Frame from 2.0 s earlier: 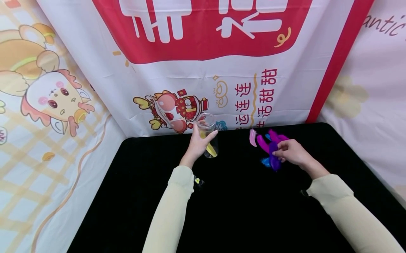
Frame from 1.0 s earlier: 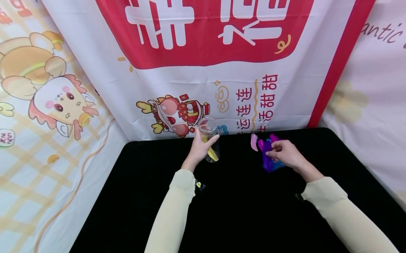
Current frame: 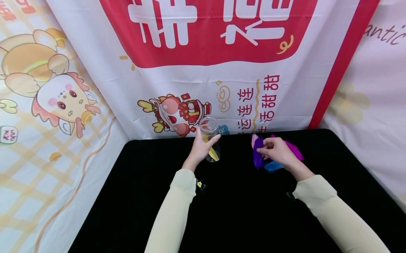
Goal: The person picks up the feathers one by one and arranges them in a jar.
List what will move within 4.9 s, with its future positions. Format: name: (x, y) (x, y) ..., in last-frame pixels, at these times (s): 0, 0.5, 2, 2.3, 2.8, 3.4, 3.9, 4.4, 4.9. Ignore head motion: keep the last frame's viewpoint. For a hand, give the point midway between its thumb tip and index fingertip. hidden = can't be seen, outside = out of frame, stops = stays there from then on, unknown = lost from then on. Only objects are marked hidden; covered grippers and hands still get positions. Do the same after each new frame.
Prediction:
dark purple feather: (258, 153) (256, 152) (248, 141) (248, 138) (246, 135) (244, 133) (242, 131) (239, 127) (237, 126)
right hand: (255, 150) (252, 149) (245, 137) (244, 135) (242, 132) (241, 130) (240, 129) (236, 125) (235, 123)

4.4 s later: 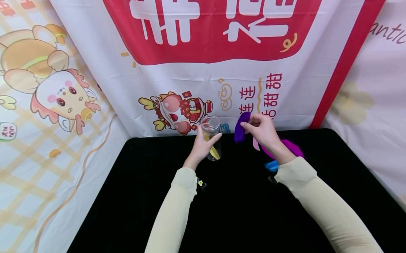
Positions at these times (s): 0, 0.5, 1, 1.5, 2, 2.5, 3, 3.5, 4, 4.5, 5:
dark purple feather: (241, 126) (239, 125) (237, 124) (237, 122) (236, 121) (234, 120) (231, 118) (227, 116) (224, 115) (222, 113) (219, 111)
right hand: (238, 124) (237, 122) (236, 122) (236, 121) (235, 120) (234, 119) (231, 116) (228, 114) (224, 113) (221, 111) (219, 108)

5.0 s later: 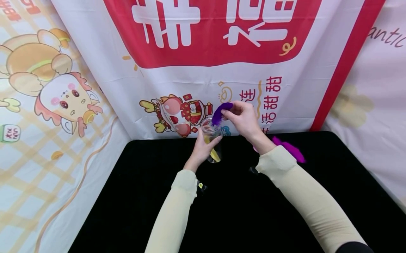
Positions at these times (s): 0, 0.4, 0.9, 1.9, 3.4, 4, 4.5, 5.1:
dark purple feather: (219, 113) (217, 113) (214, 115) (214, 119) (214, 124) (212, 156) stops
right hand: (219, 110) (217, 111) (214, 113) (214, 117) (212, 122) (213, 122) (215, 123) (222, 126)

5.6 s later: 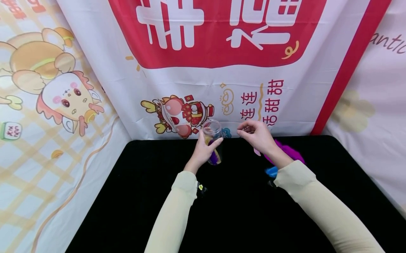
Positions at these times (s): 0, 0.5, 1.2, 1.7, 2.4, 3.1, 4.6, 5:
right hand: (234, 131) (243, 134) (251, 142) (256, 147) (261, 157) (264, 162) (269, 169) (268, 169)

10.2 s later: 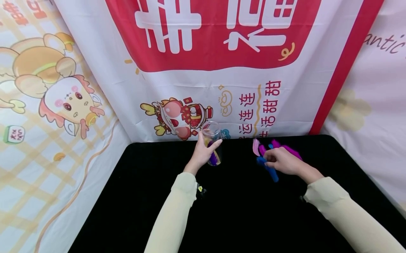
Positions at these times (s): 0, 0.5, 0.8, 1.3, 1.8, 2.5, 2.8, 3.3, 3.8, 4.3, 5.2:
blue feather: (269, 167) (268, 167) (268, 167) (267, 167) (266, 167) (261, 164) (260, 162) (258, 162) (255, 162) (254, 160) (250, 152)
right hand: (262, 164) (260, 163) (260, 163) (259, 163) (258, 162) (256, 159) (256, 159) (255, 158) (252, 157) (250, 156) (248, 148)

